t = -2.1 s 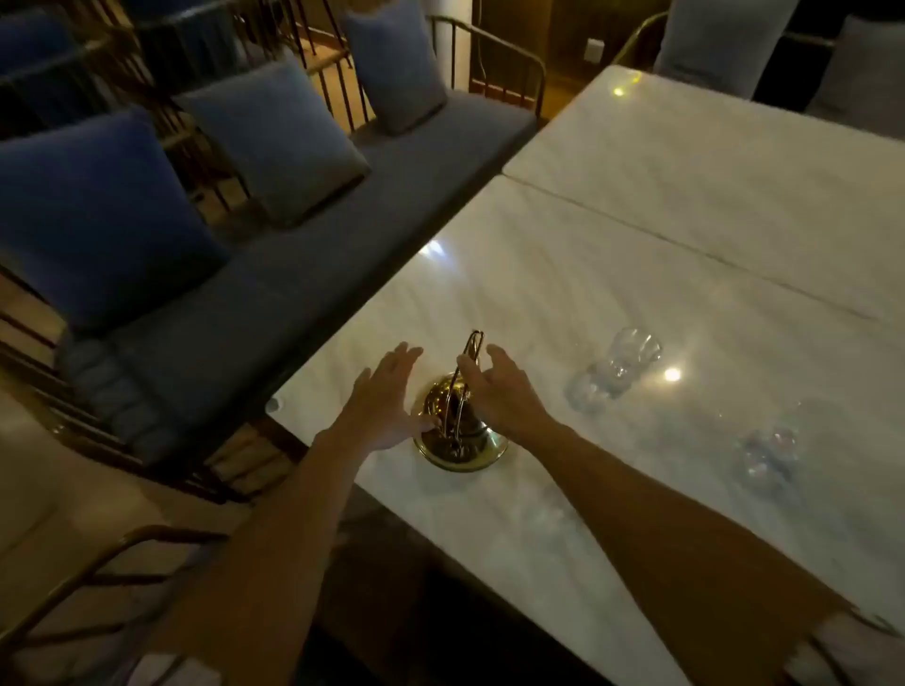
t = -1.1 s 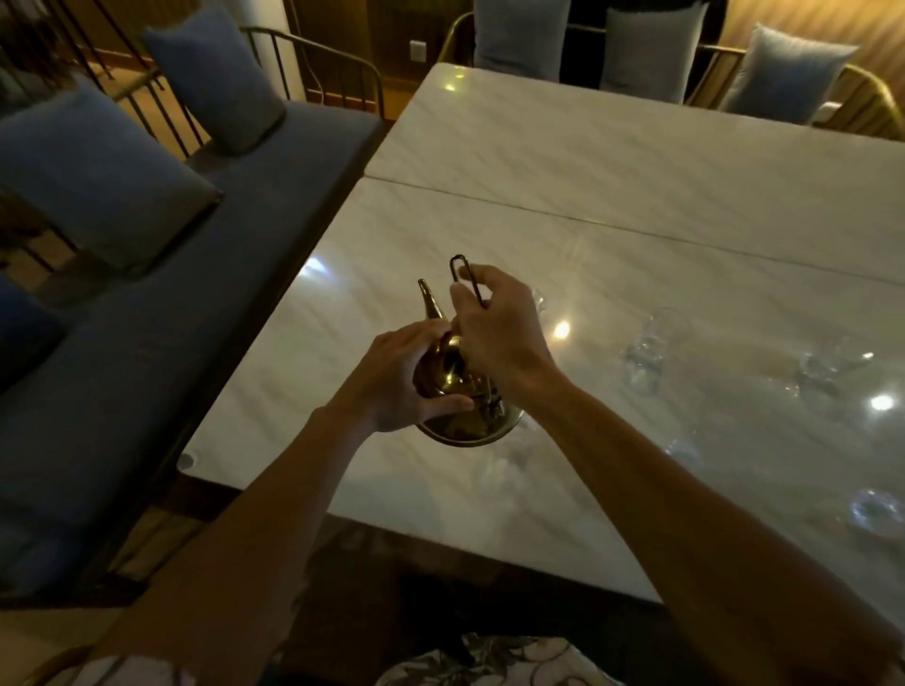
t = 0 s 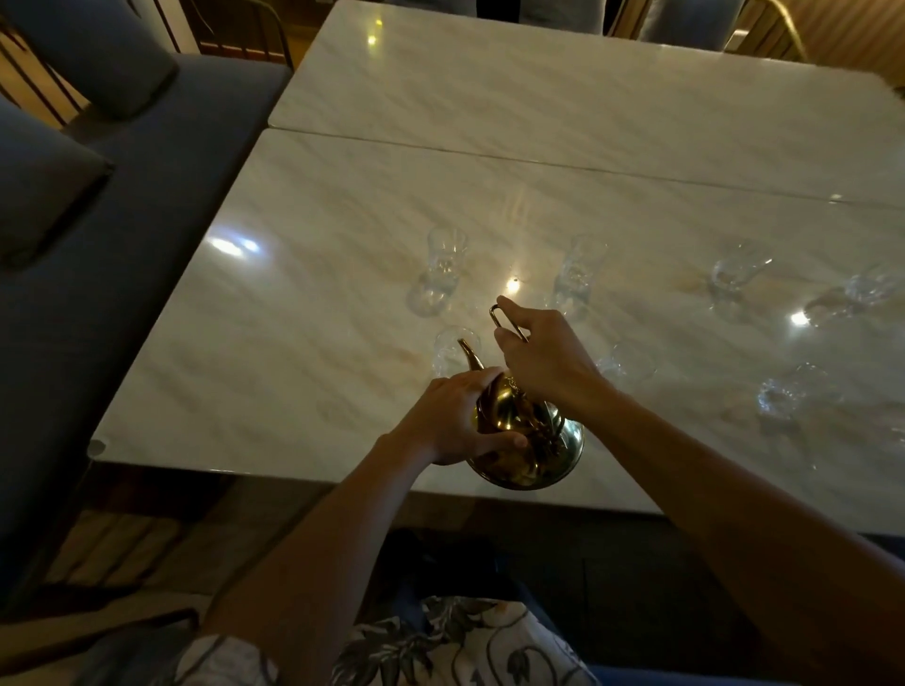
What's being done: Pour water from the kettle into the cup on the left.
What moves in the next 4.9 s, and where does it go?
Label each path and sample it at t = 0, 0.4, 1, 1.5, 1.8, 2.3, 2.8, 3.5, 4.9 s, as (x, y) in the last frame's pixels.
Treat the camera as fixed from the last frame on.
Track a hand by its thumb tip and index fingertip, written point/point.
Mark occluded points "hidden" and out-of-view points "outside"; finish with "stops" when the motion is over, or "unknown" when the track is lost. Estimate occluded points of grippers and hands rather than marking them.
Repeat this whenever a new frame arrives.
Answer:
golden kettle: (525, 431) (532, 432) (536, 432) (548, 431) (552, 431) (562, 428) (565, 425) (577, 419) (525, 281)
left hand: (525, 436)/(504, 370) (532, 437)/(506, 378) (535, 433)/(509, 373) (547, 432)/(520, 375) (551, 433)/(522, 374) (563, 431)/(525, 374) (568, 427)/(532, 371) (579, 422)/(532, 369) (543, 275)/(509, 236)
right hand: (501, 324)/(504, 287) (505, 324)/(507, 289) (508, 320)/(507, 285) (516, 322)/(511, 290) (520, 322)/(511, 296) (520, 322)/(508, 297) (527, 318)/(512, 294) (537, 319)/(518, 287) (518, 166)/(521, 133)

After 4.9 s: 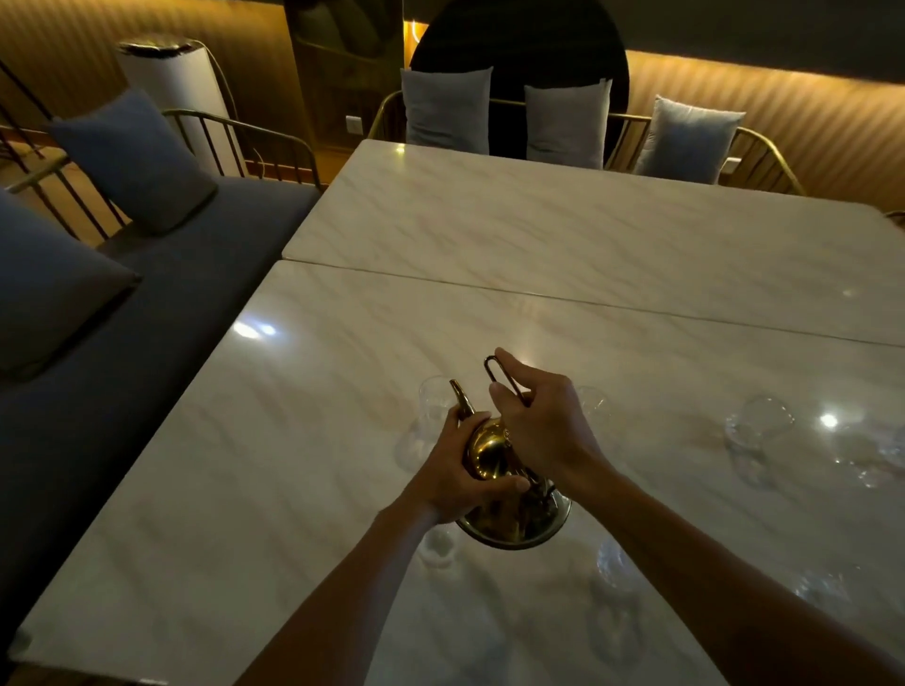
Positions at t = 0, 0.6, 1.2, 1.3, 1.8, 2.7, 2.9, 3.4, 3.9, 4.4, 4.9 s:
golden kettle: (509, 484) (488, 462) (484, 458) (486, 457) (488, 454) (491, 456) (492, 458) (493, 457) (493, 462) (518, 458) (638, 449)
left hand: (528, 480)/(497, 414) (502, 454)/(484, 419) (496, 446)/(483, 420) (498, 446)/(487, 422) (500, 441)/(490, 418) (504, 443)/(494, 421) (503, 443)/(495, 424) (501, 441)/(497, 423) (506, 448)/(495, 422) (542, 457)/(519, 409) (665, 446)/(620, 396)
right hand: (497, 379)/(502, 339) (463, 358)/(465, 330) (457, 356)/(455, 334) (456, 356)/(454, 339) (461, 351)/(456, 343) (460, 350)/(460, 348) (460, 355)/(459, 350) (459, 355)/(462, 356) (468, 356)/(466, 351) (520, 359)/(526, 326) (638, 336)/(637, 301)

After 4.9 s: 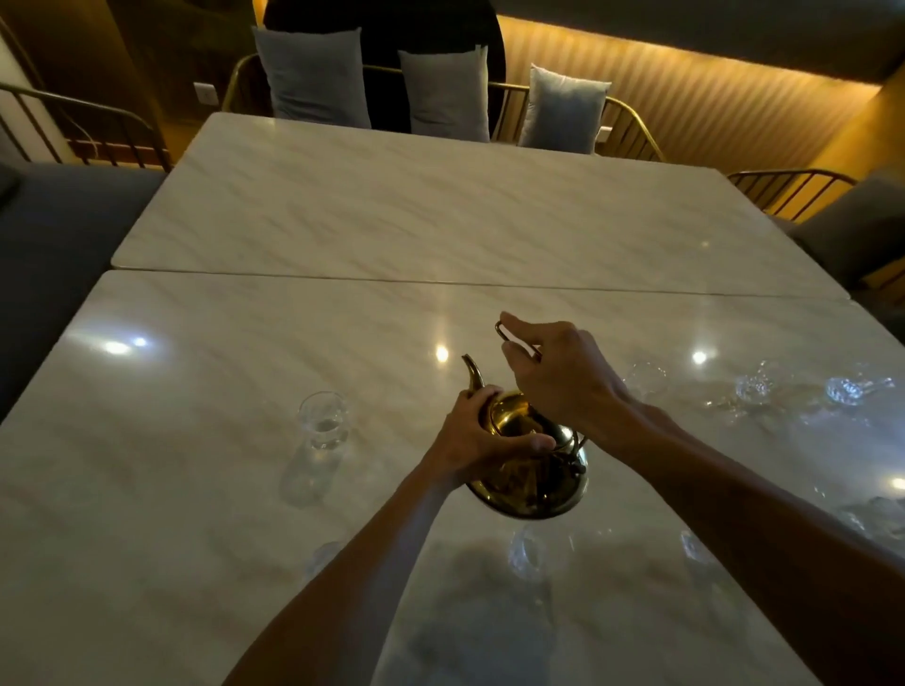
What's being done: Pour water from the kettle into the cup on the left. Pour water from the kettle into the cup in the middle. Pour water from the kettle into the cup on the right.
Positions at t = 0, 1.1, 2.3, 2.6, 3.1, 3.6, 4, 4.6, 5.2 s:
golden kettle: (525, 454) (586, 453) (592, 447) (592, 446) (593, 447) (595, 453) (594, 450) (652, 595) outside
left hand: (551, 445)/(509, 391) (597, 433)/(557, 416) (601, 425)/(563, 412) (602, 425)/(563, 412) (604, 426)/(563, 413) (609, 437)/(560, 413) (614, 441)/(562, 403) (682, 581)/(614, 510) outside/(646, 633)
right hand: (509, 338)/(507, 297) (537, 361)/(528, 351) (546, 360)/(540, 364) (545, 359)/(540, 361) (550, 359)/(545, 361) (558, 357)/(545, 342) (581, 357)/(568, 324) (643, 461)/(631, 417) (638, 561)/(621, 526)

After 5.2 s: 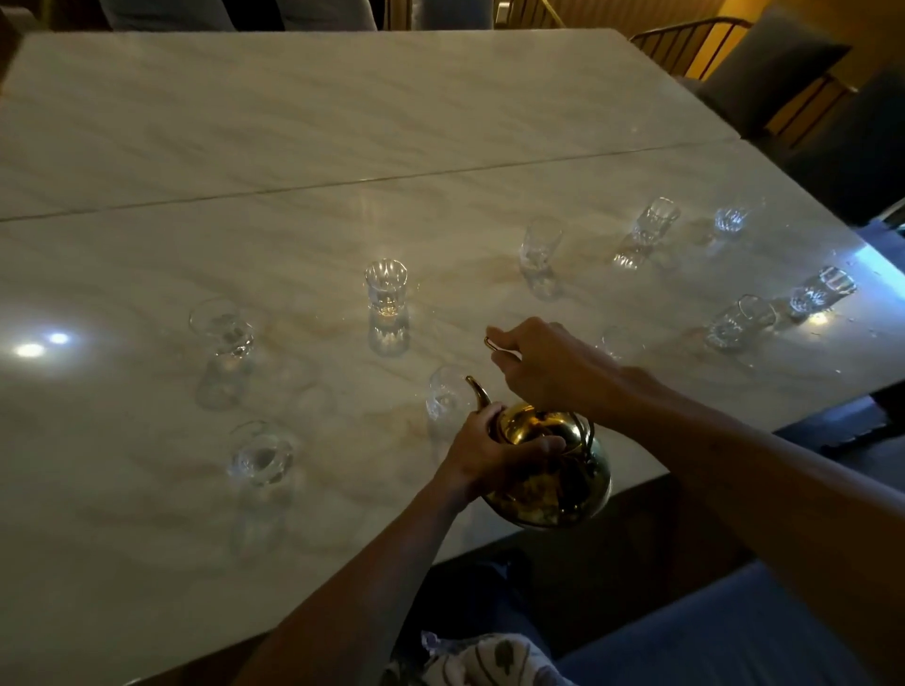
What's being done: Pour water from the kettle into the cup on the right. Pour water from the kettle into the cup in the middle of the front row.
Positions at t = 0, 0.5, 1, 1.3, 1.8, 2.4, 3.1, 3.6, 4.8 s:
golden kettle: (544, 464) (547, 461) (546, 459) (549, 460) (551, 459) (555, 474) (547, 470) (634, 401) (650, 241)
left hand: (556, 444)/(533, 424) (553, 440)/(531, 419) (552, 436)/(532, 417) (555, 436)/(535, 418) (555, 436)/(535, 420) (563, 451)/(540, 424) (569, 460)/(523, 408) (661, 396)/(609, 335) (661, 223)/(628, 231)
right hand: (495, 349)/(487, 331) (492, 352)/(490, 352) (487, 350)/(486, 350) (486, 349)/(491, 356) (485, 351)/(487, 351) (500, 361)/(493, 357) (538, 359)/(530, 322) (670, 274)/(666, 233) (622, 161)/(609, 169)

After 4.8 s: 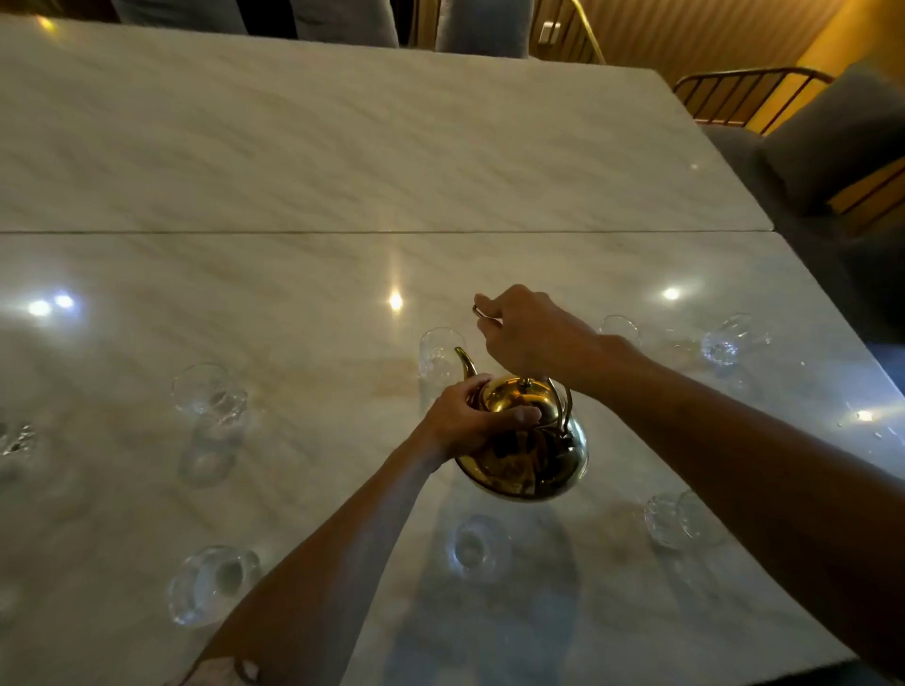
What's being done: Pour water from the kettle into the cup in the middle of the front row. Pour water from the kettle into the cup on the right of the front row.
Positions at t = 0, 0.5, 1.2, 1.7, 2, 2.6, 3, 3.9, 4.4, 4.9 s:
golden kettle: (520, 434) (518, 419) (514, 409) (515, 409) (515, 408) (516, 407) (516, 411) (543, 503) outside outside
left hand: (537, 415)/(519, 393) (521, 395)/(510, 382) (518, 380)/(508, 374) (518, 379)/(509, 374) (515, 378)/(509, 375) (519, 379)/(508, 375) (518, 389)/(507, 378) (573, 493)/(526, 407) outside/(553, 633) outside
right hand: (488, 319)/(483, 318) (477, 309)/(478, 319) (465, 307)/(468, 314) (466, 307)/(465, 313) (467, 308)/(466, 313) (466, 307)/(464, 308) (479, 299)/(486, 309) (548, 369)/(544, 314) (542, 600)/(538, 564) (527, 641)/(536, 648)

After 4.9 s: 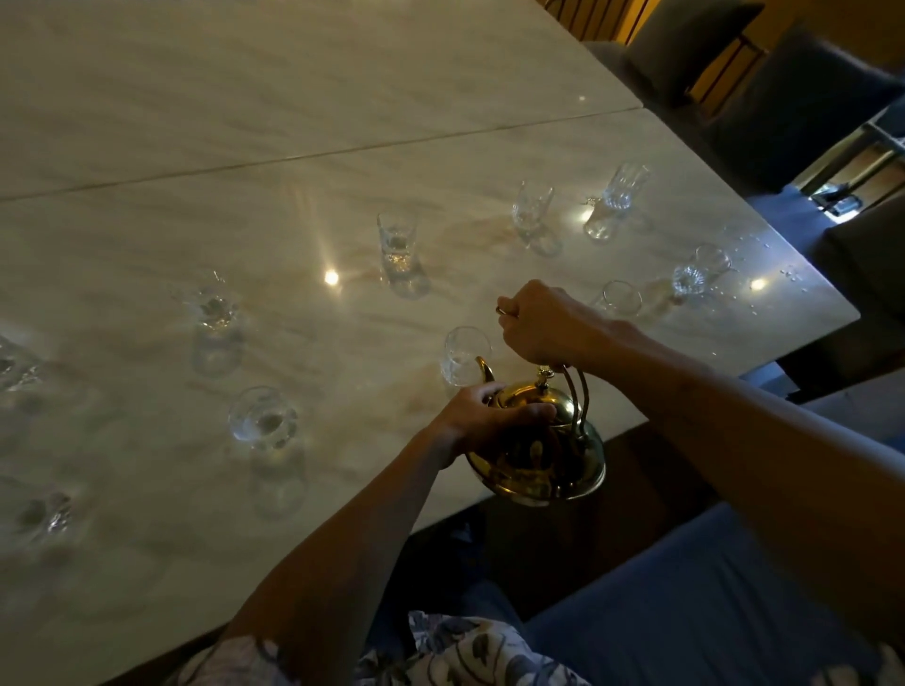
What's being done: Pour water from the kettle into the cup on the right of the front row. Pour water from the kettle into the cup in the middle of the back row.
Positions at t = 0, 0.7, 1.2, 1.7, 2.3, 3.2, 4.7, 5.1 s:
golden kettle: (534, 440) (547, 423) (546, 420) (547, 421) (549, 424) (548, 432) (646, 189) (624, 191)
left hand: (546, 409)/(529, 395) (552, 391)/(535, 384) (545, 383)/(533, 385) (543, 383)/(531, 385) (549, 388)/(534, 386) (565, 403)/(537, 384) (656, 164)/(628, 177) (627, 168)/(606, 186)
right hand: (510, 317)/(518, 332) (508, 309)/(515, 322) (496, 307)/(500, 312) (493, 307)/(508, 318) (500, 308)/(511, 320) (524, 309)/(519, 316) (641, 106)/(612, 86) (597, 122)/(578, 116)

